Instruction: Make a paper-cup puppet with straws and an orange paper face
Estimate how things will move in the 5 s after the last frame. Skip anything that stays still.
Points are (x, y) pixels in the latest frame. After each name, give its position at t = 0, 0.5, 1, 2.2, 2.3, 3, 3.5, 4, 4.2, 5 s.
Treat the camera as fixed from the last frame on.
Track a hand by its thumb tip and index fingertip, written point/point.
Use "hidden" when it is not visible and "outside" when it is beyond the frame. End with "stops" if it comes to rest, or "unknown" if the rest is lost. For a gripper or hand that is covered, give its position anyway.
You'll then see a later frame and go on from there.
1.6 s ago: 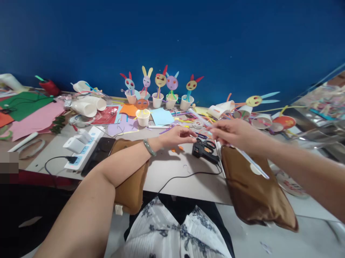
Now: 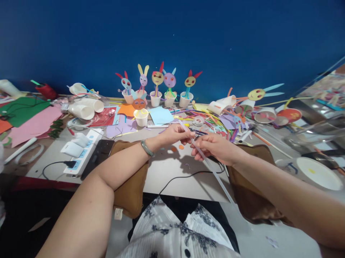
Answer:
long translucent glue stick: (207, 161) (207, 164) (229, 150) (229, 157) (219, 154) (252, 140) (293, 146) (277, 171) (282, 185) (291, 171)
black hot glue gun: (204, 149) (204, 149) (204, 149) (206, 129) (199, 128) (192, 128) (197, 132) (197, 130) (198, 130) (199, 131)
left hand: (202, 135)/(191, 141) (201, 135)/(191, 143) (200, 141)/(197, 138) (202, 140)/(203, 139) (199, 134)/(204, 133) (197, 127)/(193, 134) (200, 133)/(198, 140) (198, 127)/(197, 136) (198, 127)/(196, 138) (201, 134)/(201, 142)
right hand: (190, 145)/(193, 148) (193, 144)/(193, 148) (205, 141)/(207, 140) (207, 136)/(216, 138) (199, 138)/(207, 139) (248, 129)/(241, 121) (294, 140)/(278, 132) (235, 150)/(242, 141) (233, 152)/(236, 142) (238, 142)/(237, 137)

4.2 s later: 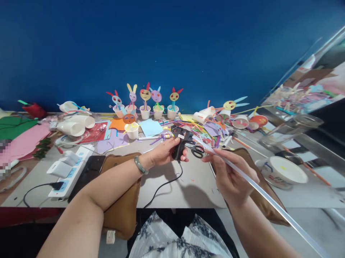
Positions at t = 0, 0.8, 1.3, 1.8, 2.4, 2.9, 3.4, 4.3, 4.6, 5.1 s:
long translucent glue stick: (250, 182) (254, 170) (251, 178) (248, 180) (241, 171) (241, 171) (238, 176) (237, 179) (236, 176) (241, 176)
left hand: (181, 137)/(182, 147) (185, 144)/(186, 150) (186, 148)/(190, 153) (189, 150)/(191, 154) (190, 150)/(191, 150) (192, 152)/(193, 152) (192, 148)/(192, 152) (192, 152)/(192, 153) (192, 149)/(191, 149) (191, 150)/(191, 148)
right hand: (212, 158)/(213, 148) (213, 148)/(213, 144) (201, 146)/(200, 146) (200, 146)/(203, 148) (207, 141)/(206, 148) (203, 142)/(206, 148) (207, 147)/(212, 150) (209, 152)/(214, 153) (213, 151)/(218, 154) (213, 151)/(218, 155)

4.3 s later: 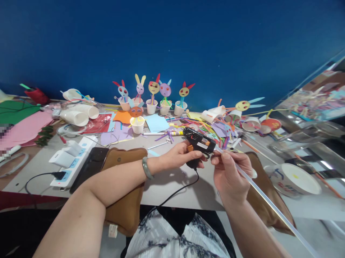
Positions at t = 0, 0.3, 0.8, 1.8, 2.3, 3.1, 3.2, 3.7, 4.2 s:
left hand: (207, 153)/(203, 154) (206, 150)/(202, 149) (205, 152)/(201, 148) (202, 147)/(205, 148) (207, 151)/(205, 152) (208, 159)/(204, 159) (207, 159)/(205, 159) (208, 159)/(205, 162) (209, 157)/(206, 162)
right hand: (224, 154)/(229, 156) (229, 154)/(232, 157) (229, 154)/(234, 159) (218, 156)/(220, 156) (218, 158)/(224, 161) (220, 161)/(225, 162) (219, 162)/(225, 162) (219, 160)/(222, 160) (216, 154)/(216, 161)

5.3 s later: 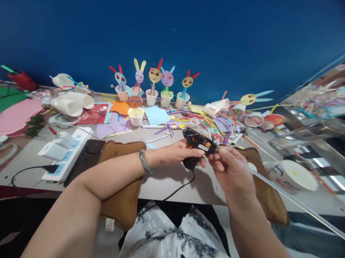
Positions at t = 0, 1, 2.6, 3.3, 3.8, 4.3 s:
long translucent glue stick: (266, 181) (222, 169) hidden (334, 215) (294, 195) (283, 181)
black hot glue gun: (199, 144) (192, 137) (191, 144) (198, 146) (203, 149) (203, 147)
left hand: (213, 152)/(209, 156) (206, 140)/(201, 142) (191, 134)/(198, 148) (199, 142)/(202, 154) (210, 148)/(211, 159) (216, 151)/(216, 159)
right hand: (219, 147)/(218, 152) (209, 155)/(214, 154) unknown

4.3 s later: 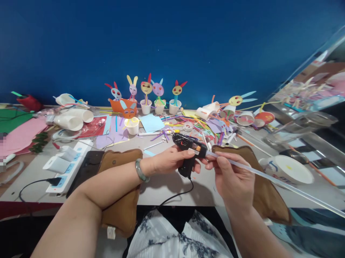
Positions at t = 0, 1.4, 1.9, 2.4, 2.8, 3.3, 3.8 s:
long translucent glue stick: (259, 173) (241, 164) (236, 182) (240, 166) (241, 161) (234, 153) (233, 153)
black hot glue gun: (189, 149) (188, 149) (194, 164) (195, 163) (192, 158) (189, 157) (188, 157)
left hand: (198, 151)/(203, 159) (200, 152)/(203, 160) (204, 171)/(203, 173) (199, 191)/(187, 192) (182, 225)/(173, 212) (175, 233)/(171, 215) (173, 234)/(171, 217)
right hand: (219, 156)/(217, 153) (217, 154)/(216, 153) (201, 163)/(199, 165) (197, 156)/(195, 159) (190, 155)/(194, 162) (186, 154)/(193, 161) (185, 154)/(193, 160)

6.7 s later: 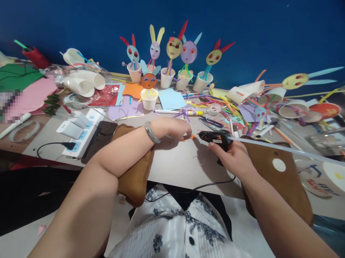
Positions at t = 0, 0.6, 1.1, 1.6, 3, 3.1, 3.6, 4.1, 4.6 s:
long translucent glue stick: (283, 148) (277, 147) (274, 145) (273, 146) (277, 145) (277, 144) (285, 149) (236, 157) (207, 162)
black hot glue gun: (217, 139) (213, 140) (212, 140) (212, 140) (213, 140) (214, 139) (221, 139) (220, 131) (219, 124)
left hand: (182, 139)/(185, 142) (182, 139)/(187, 140) (181, 139)/(187, 140) (181, 139)/(187, 141) (181, 141)/(185, 143) (181, 141)/(185, 143) (183, 139)/(188, 142) (186, 134)/(190, 136) (188, 117)/(196, 114)

